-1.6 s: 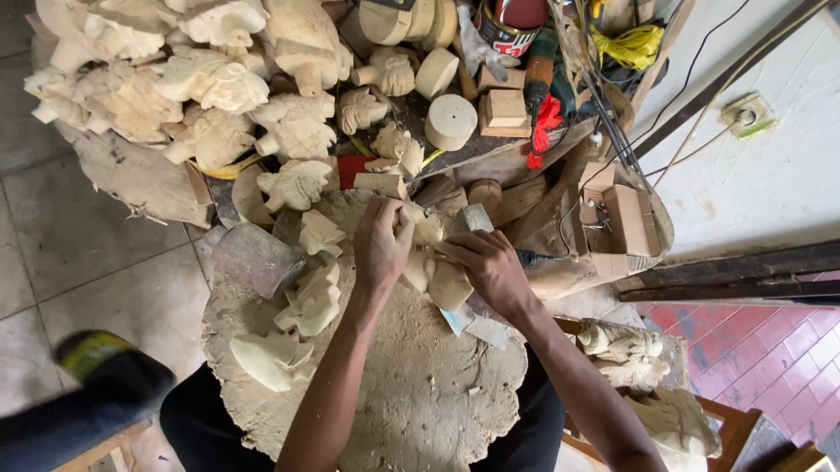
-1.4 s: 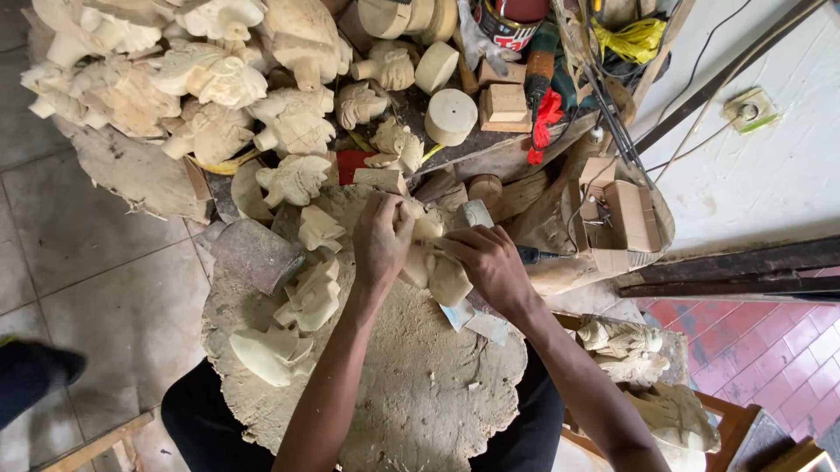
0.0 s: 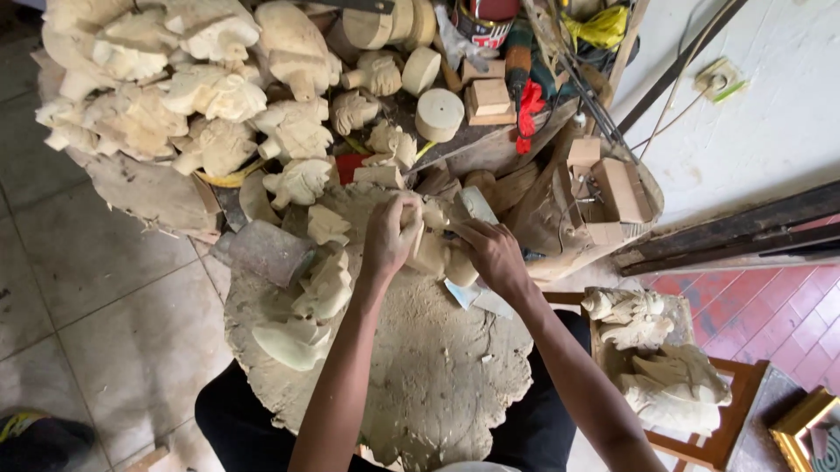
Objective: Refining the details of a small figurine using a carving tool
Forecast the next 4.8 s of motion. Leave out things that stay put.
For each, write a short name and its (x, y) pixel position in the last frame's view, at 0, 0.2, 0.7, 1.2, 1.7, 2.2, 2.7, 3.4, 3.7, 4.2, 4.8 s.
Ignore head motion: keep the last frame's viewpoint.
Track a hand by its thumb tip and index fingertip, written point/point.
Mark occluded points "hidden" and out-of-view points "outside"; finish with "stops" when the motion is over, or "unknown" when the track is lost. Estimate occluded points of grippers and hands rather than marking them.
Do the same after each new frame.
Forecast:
pale wooden figurine: (430, 244) (435, 243) (437, 241) (436, 237) (438, 232) (437, 230) stops
black corded rotary carving tool: (491, 245) (498, 244) (497, 237) (495, 228) (494, 229) (495, 231) (493, 228) (494, 225) (496, 229) (492, 249) (491, 248)

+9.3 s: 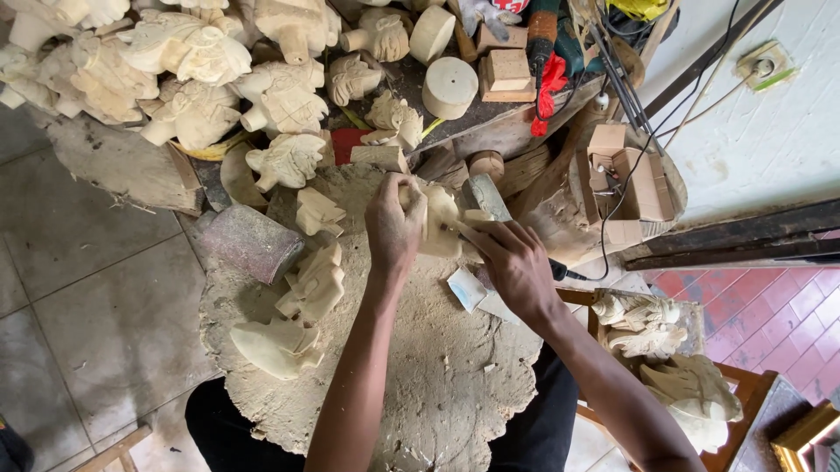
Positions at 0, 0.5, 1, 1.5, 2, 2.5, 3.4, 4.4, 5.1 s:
black corded rotary carving tool: (511, 252) (506, 257) (501, 266) (499, 266) (501, 259) (498, 267) stops
right hand: (476, 242)/(470, 243) (471, 246)/(464, 244) (466, 257)/(463, 253) (464, 258)/(458, 255) (469, 250)/(464, 250) (460, 253)/(455, 252) (476, 253)/(469, 245) (465, 241)/(463, 234) (472, 247)/(466, 244)

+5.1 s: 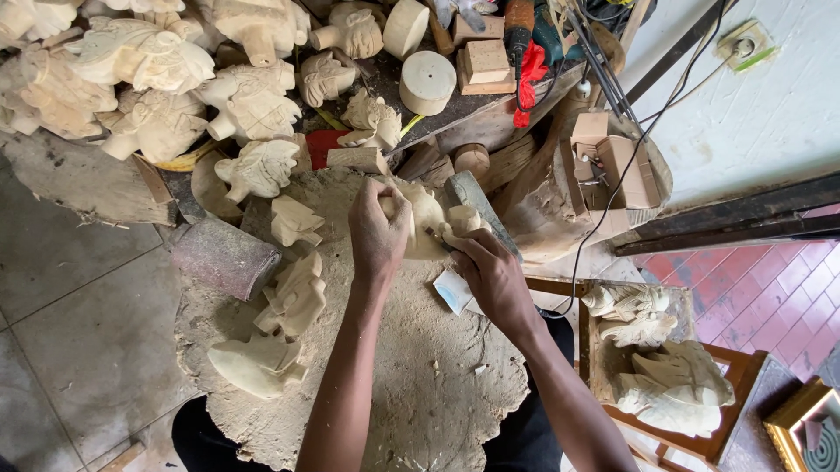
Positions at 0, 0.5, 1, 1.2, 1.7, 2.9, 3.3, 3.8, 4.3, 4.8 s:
black corded rotary carving tool: (479, 266) (479, 267) (482, 269) (479, 269) (479, 270) (480, 255) (480, 262) (487, 246) (487, 245) (485, 235)
right hand: (454, 251)/(448, 247) (454, 252)/(449, 250) (452, 256)/(443, 251) (453, 255)/(443, 250) (452, 261)/(442, 255) (443, 253)/(439, 248) (446, 258)/(436, 255) (444, 241)/(441, 240) (442, 241)/(439, 241) (448, 235)/(440, 235)

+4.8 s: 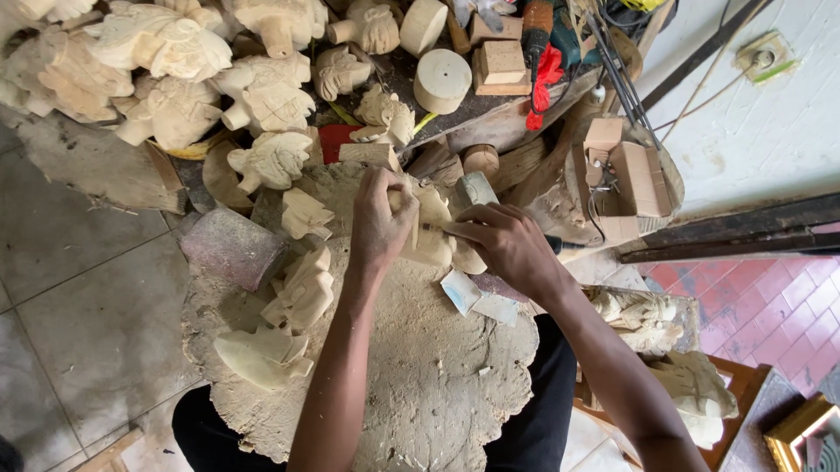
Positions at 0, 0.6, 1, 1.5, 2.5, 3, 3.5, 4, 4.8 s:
pale wooden figurine: (429, 228) (423, 229) (424, 228) (420, 231) (423, 230) (426, 228) (440, 219) (437, 213) (435, 213)
black corded rotary carving tool: (499, 237) (490, 215) (488, 209) (487, 205) (496, 228) (500, 242) (495, 249) (480, 248) (476, 245)
left hand: (407, 191)/(401, 190) (393, 182)/(389, 182) (397, 185)/(392, 185) (396, 184)/(392, 182) (390, 186)/(387, 187) (404, 191)/(397, 191) (419, 205)/(416, 204) (413, 200)/(410, 201) (408, 199)/(404, 200)
right hand: (461, 236)/(453, 236) (457, 221)/(448, 218) (452, 221)/(443, 219) (452, 221)/(445, 216) (464, 229)/(457, 230) (469, 235)/(463, 238) (471, 234)/(468, 214) (468, 242)/(464, 232) (463, 233)/(460, 222)

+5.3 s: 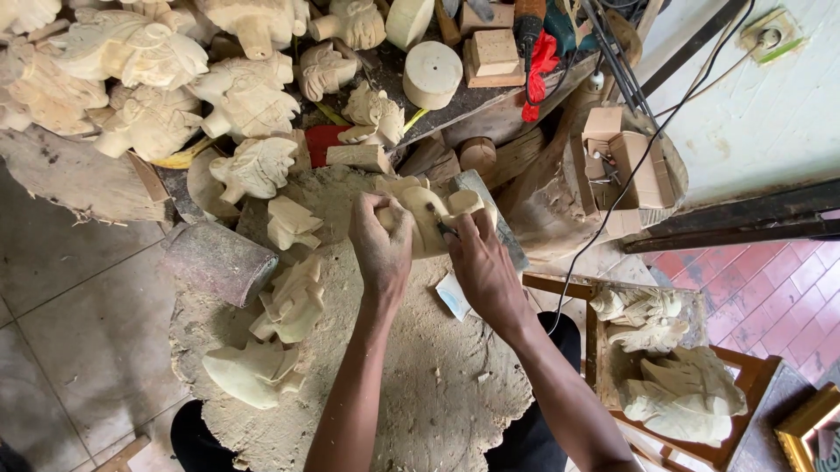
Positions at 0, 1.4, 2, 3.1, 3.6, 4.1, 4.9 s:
pale wooden figurine: (424, 218) (419, 218) (418, 216) (424, 220) (424, 201) stops
black corded rotary carving tool: (465, 252) (461, 255) (463, 250) (485, 260) (463, 251) (452, 249) (452, 247)
left hand: (395, 206)/(392, 206) (388, 203)/(385, 204) (387, 204)/(384, 204) (406, 217)/(398, 214) (414, 217)/(404, 220) (413, 210)/(401, 213) (413, 209)/(402, 208)
right hand: (451, 236)/(446, 228) (449, 244)/(442, 232) (449, 240)/(447, 228) (482, 265)/(472, 242) (458, 257)/(457, 223) (442, 256)/(442, 232) (443, 253)/(441, 222)

